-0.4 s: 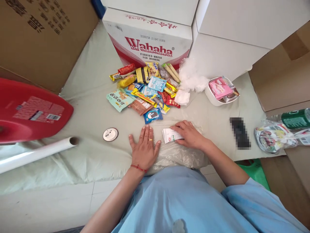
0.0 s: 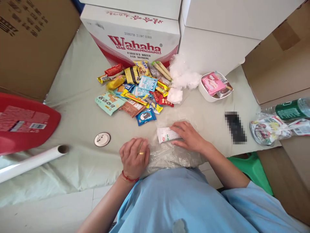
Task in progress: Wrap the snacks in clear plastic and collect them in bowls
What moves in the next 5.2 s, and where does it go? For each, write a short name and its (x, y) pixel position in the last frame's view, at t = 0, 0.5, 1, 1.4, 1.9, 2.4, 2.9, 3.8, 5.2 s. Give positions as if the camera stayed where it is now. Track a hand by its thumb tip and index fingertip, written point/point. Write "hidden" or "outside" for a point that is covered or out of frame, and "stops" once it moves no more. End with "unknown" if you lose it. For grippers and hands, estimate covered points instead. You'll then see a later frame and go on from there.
clear plastic sheet: (173, 149) (174, 147) (166, 139) (171, 135) (171, 132) (170, 132) (175, 130) (170, 131) (175, 131)
left hand: (147, 148)/(149, 137) (145, 149)/(156, 142) (133, 146)/(141, 133) (158, 159)/(157, 136) (153, 142)/(152, 141) (156, 154)/(163, 149) (166, 137)/(170, 130) (159, 138)/(162, 135) (169, 144)/(170, 132)
right hand: (173, 142)/(169, 129) (191, 158)/(184, 156) (190, 135)/(186, 135) (186, 124)/(185, 126) (184, 121)/(183, 123) (187, 120)/(186, 120) (168, 115)/(161, 108) (172, 137)/(163, 136) (186, 126)/(188, 126)

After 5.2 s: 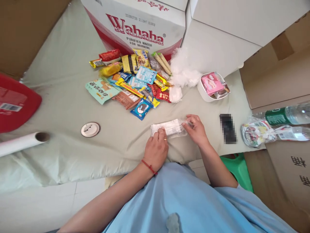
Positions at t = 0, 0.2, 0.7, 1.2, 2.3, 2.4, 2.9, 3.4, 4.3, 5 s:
white snack packets: (167, 128) (162, 128) (164, 127) (163, 123) (216, 80) (215, 80) (222, 79) stops
clear plastic sheet: (170, 128) (163, 128) (164, 127) (163, 123) (216, 80) (215, 80) hidden hidden hidden hidden
clear plastic sheet: hidden hidden hidden hidden hidden hidden hidden (201, 73) (158, 118) (153, 119)
left hand: (163, 140)/(165, 128) (163, 140)/(165, 129) (156, 148)/(155, 127) (152, 134)/(148, 124) (148, 143)/(146, 141) (148, 143)/(147, 141) (137, 144)/(139, 142) (137, 141)/(140, 140) (155, 128)/(150, 131) (157, 131)/(152, 125)
right hand: (182, 124)/(183, 124) (171, 127)/(170, 128) (163, 141)/(158, 131) (167, 124)/(162, 125) (223, 74)/(219, 77) (225, 73)/(221, 77) (193, 80)/(189, 79) (202, 80)/(201, 84) (175, 116)/(172, 109) (163, 128)/(159, 130)

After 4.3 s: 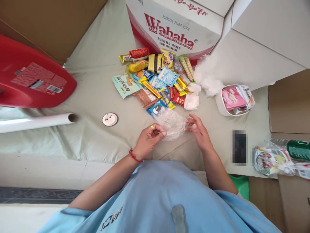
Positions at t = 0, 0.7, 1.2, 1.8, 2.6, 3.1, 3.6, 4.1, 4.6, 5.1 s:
clear plastic sheet: (172, 123) (170, 123) (174, 123) (174, 124) (165, 131) (163, 139) (160, 137) (164, 140) (162, 145) (162, 145)
brown snack packet: (146, 98) (146, 98) (146, 98) (146, 98) (146, 98) (146, 98) (146, 98) (146, 98) (146, 98) (158, 101)
left hand: (168, 133)/(162, 133) (169, 137)/(164, 128) (153, 132)/(149, 133) (161, 129)/(149, 108) (140, 121)/(138, 126) (138, 130)/(146, 140) (117, 117)/(112, 109) (153, 147)/(159, 138) (145, 148)/(151, 140) (158, 140)/(159, 127)
right hand: (189, 125)/(187, 116) (173, 133)/(170, 133) (188, 126)/(183, 130) (181, 137)/(181, 138) (199, 138)/(197, 140) (193, 137)/(194, 138) (197, 128)/(199, 130) (192, 133)/(182, 133) (199, 126)/(199, 122) (138, 100)/(149, 93)

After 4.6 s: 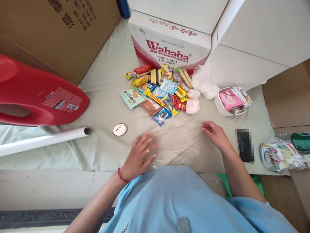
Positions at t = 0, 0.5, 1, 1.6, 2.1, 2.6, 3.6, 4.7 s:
clear plastic sheet: (170, 140) (170, 140) (170, 140) (170, 140) (170, 140) (164, 146) (166, 140) (162, 147)
brown snack packet: (151, 107) (162, 108) (175, 109) (163, 136) (167, 138) (167, 138) (168, 138) (166, 141)
left hand: (154, 153)/(159, 145) (165, 145)/(165, 133) (165, 145)/(165, 132) (153, 146)/(155, 133) (147, 171)/(154, 168) (142, 144)/(142, 144) (163, 148)/(169, 140) (136, 129)/(139, 126)
right hand: (202, 128)/(202, 124) (144, 109)/(153, 102) (175, 118)/(173, 106) (170, 140)/(163, 131) (190, 160)/(185, 160) (186, 139)/(183, 141) (161, 128)/(160, 124) (169, 151)/(160, 151)

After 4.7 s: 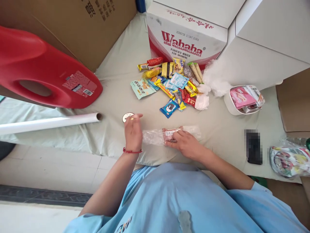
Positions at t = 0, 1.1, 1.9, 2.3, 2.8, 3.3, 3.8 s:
clear plastic sheet: (170, 135) (182, 132) (176, 124) (257, 97) (264, 88) (215, 118) (218, 119)
brown snack packet: (171, 135) (177, 135) (164, 128) (254, 98) (261, 89) (205, 123) (205, 123)
white bowl of snacks: (244, 100) (244, 100) (244, 100) (244, 100) (244, 100) (244, 100) (246, 109)
left hand: (145, 118)/(147, 116) (179, 143)/(182, 139) (154, 146)/(154, 140) (164, 145)/(168, 140) (168, 138)/(171, 135) (205, 134)/(215, 127) (202, 132)/(210, 127)
right hand: (175, 144)/(166, 143) (193, 133)/(193, 132) (160, 137)/(159, 135) (262, 99)/(261, 91) (271, 85)/(268, 78) (214, 117)/(208, 114) (242, 122)/(237, 124)

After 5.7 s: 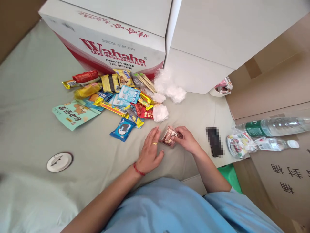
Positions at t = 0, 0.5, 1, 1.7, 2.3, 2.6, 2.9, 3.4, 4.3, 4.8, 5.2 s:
clear plastic sheet: (170, 137) (194, 99) hidden hidden hidden hidden hidden hidden hidden hidden hidden
brown snack packet: (170, 137) (194, 99) stops
clear plastic sheet: (158, 98) (158, 98) (158, 99) (146, 146) (149, 136) (142, 138) (141, 134) (131, 142) (136, 155) (127, 168) (135, 153)
right hand: (172, 137)/(173, 136) (197, 98)/(200, 98) (162, 96)/(163, 98) (154, 144)/(156, 145) (160, 137)/(161, 137) (157, 141)/(158, 142) (158, 138)/(161, 131) (149, 135)/(151, 136) (153, 164)/(150, 136) (158, 148)/(160, 150) (152, 149)/(156, 150)

